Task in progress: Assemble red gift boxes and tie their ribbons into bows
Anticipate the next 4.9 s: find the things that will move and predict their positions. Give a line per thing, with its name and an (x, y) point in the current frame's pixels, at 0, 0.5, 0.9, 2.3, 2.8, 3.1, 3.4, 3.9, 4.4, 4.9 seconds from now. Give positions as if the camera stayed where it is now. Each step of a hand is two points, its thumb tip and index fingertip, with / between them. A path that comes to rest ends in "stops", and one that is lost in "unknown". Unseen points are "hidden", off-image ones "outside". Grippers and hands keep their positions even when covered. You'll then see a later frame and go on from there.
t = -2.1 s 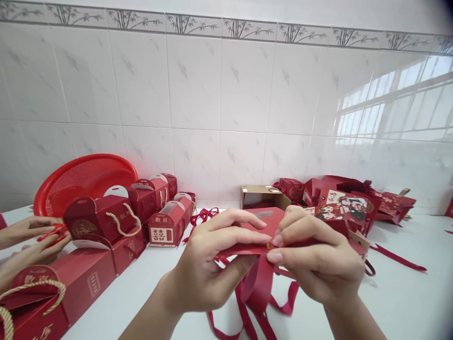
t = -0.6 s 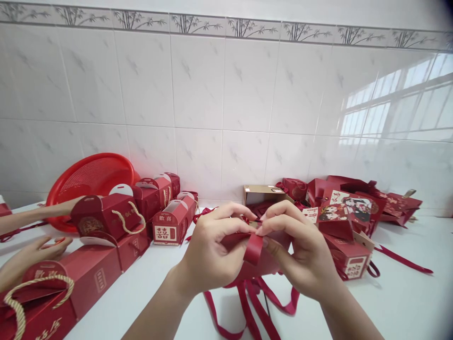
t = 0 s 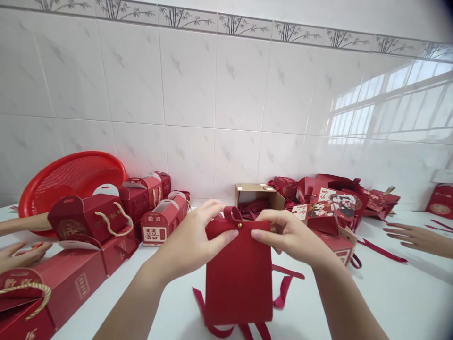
red tapered gift box with strap and gold stud: (239, 269) (308, 152) (329, 186) stops
small red gift box with rounded flaps and cord handle: (160, 224) (160, 224) (160, 224) (165, 224) (186, 223) (211, 224) (249, 217) (239, 222) (248, 207) (223, 219)
left hand: (233, 228)/(236, 215) (230, 218)/(222, 197) (220, 223)/(216, 207) (175, 214)/(154, 215) (190, 207)/(171, 205) (212, 211)/(194, 196) (233, 221)/(223, 187) (232, 223)/(242, 212) (248, 215)/(238, 191) (215, 200)/(209, 192)
right hand: (253, 232)/(251, 236) (313, 188)/(323, 184) (315, 190)/(324, 182) (310, 189)/(315, 180) (284, 191)/(282, 185) (260, 201)/(261, 187) (254, 218)/(260, 185) (233, 243)/(236, 193) (237, 222)/(258, 183) (230, 228)/(245, 189)

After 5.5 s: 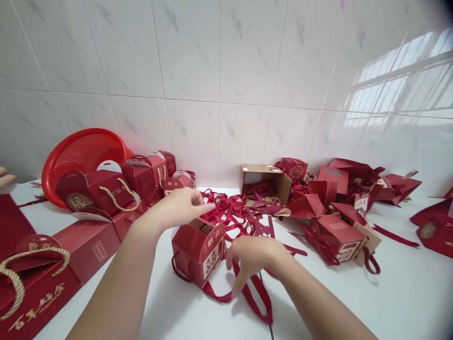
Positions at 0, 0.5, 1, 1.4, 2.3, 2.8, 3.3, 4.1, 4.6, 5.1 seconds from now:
small red gift box with rounded flaps and cord handle: (199, 251) (198, 256) (216, 249) (216, 249) (216, 249) (216, 252) (215, 252) (215, 252) (214, 251) (213, 249)
red satin ribbon: (237, 274) (249, 248) (272, 203) (269, 211) (255, 235) (250, 245) (249, 244) (246, 244) (242, 240) (249, 228)
left hand: (215, 209)/(200, 216) (215, 228)/(204, 237) (230, 201)/(239, 208) (227, 179)/(224, 196) (225, 208)/(229, 211) (215, 236)/(223, 239) (216, 236)/(223, 238) (217, 234)/(223, 233) (223, 210)/(224, 218) (219, 204)/(209, 197)
right hand: (236, 298)/(233, 281) (250, 232)/(259, 238) (264, 189)/(269, 203) (262, 207)/(269, 219) (247, 216)/(253, 227) (249, 237)/(262, 238) (247, 235)/(254, 240) (239, 231)/(254, 232) (229, 220)/(234, 214) (255, 199)/(255, 208)

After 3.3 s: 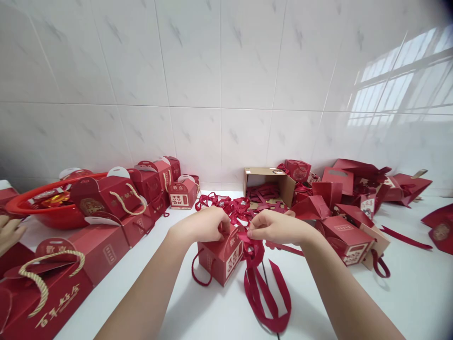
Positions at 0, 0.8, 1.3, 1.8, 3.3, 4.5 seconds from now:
small red gift box with rounded flaps and cord handle: (221, 254) (220, 254) (219, 252) (218, 251) (230, 252) (236, 261)
red satin ribbon: (253, 246) (250, 246) (247, 242) (252, 229) (249, 241) (255, 251)
left hand: (221, 238)/(228, 240) (222, 236)/(228, 235) (227, 213)/(229, 221) (223, 207)/(213, 200) (222, 227)/(217, 226) (219, 236)/(223, 227)
right hand: (251, 237)/(258, 242) (243, 233)/(258, 234) (233, 222)/(238, 217) (258, 201)/(259, 210) (234, 231)/(236, 238) (230, 232)/(240, 238)

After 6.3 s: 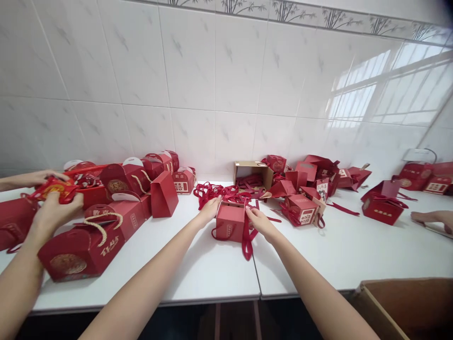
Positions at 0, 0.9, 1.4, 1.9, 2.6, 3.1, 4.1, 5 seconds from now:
small red gift box with rounded flaps and cord handle: (231, 221) (231, 221) (231, 221) (231, 221) (233, 229) (235, 232) (240, 237) (231, 241)
red satin ribbon: (242, 206) (245, 209) (248, 211) (247, 211) (244, 206) (235, 212) (231, 224) (232, 228)
left hand: (228, 203)/(226, 202) (212, 233)/(210, 225) (216, 241)/(214, 232) unknown
right hand: (243, 210)/(241, 211) (260, 215)/(262, 213) (256, 219)/(258, 217) (256, 217)/(251, 207) (249, 203)/(242, 200) (239, 207)/(237, 203) (247, 217)/(251, 214) (254, 231)/(262, 235)

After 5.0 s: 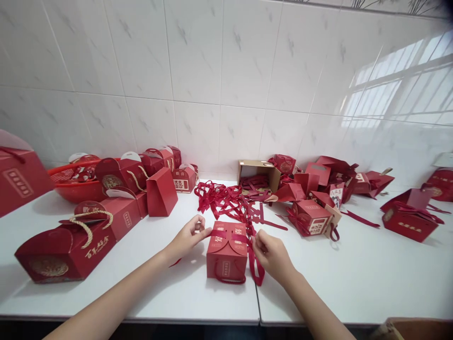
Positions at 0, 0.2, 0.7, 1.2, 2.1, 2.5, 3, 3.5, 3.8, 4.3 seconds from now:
red satin ribbon: (230, 236) (229, 236) (242, 231) (245, 232) (254, 217) (249, 192) (229, 192) (221, 194) (228, 197) (229, 235)
left hand: (213, 228)/(204, 232) (205, 236)/(201, 243) (196, 253)/(205, 254) (204, 258)/(208, 245) (187, 174)/(193, 181) (219, 155)/(223, 173) (240, 188)/(234, 207) (219, 185)/(229, 196) (210, 218)/(215, 201) (162, 258)/(162, 261)
right hand: (256, 241)/(265, 248) (259, 252)/(266, 262) (259, 263)/(256, 265) (254, 257)/(249, 261) (277, 193)/(275, 191) (253, 163)/(251, 168) (236, 182)/(227, 183) (240, 196)/(226, 194) (259, 202)/(248, 193) (293, 249)/(290, 253)

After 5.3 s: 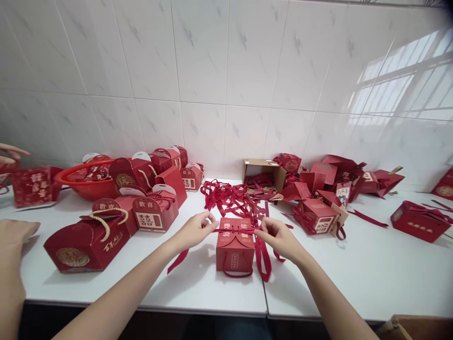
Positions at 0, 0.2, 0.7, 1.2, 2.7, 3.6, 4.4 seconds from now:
small red gift box with rounded flaps and cord handle: (235, 246) (235, 246) (235, 246) (241, 262) (240, 259) (313, 157) (312, 163)
red satin ribbon: (236, 230) (239, 232) (240, 231) (242, 234) (237, 242) (316, 143) (313, 155)
red satin ribbon: (263, 259) (263, 259) (263, 259) (263, 259) (263, 259) (263, 259) (256, 249)
left hand: (221, 227)/(213, 229) (214, 241)/(210, 242) (231, 236)/(241, 240) (236, 239)/(245, 242) (222, 241)/(215, 239) (226, 249)/(223, 223) (238, 242)/(246, 232)
right hand: (257, 231)/(268, 235) (261, 229)/(269, 242) (239, 233)/(242, 242) (249, 244)/(252, 244) (263, 249)/(259, 230) (310, 166)/(353, 155) (249, 242)/(242, 242)

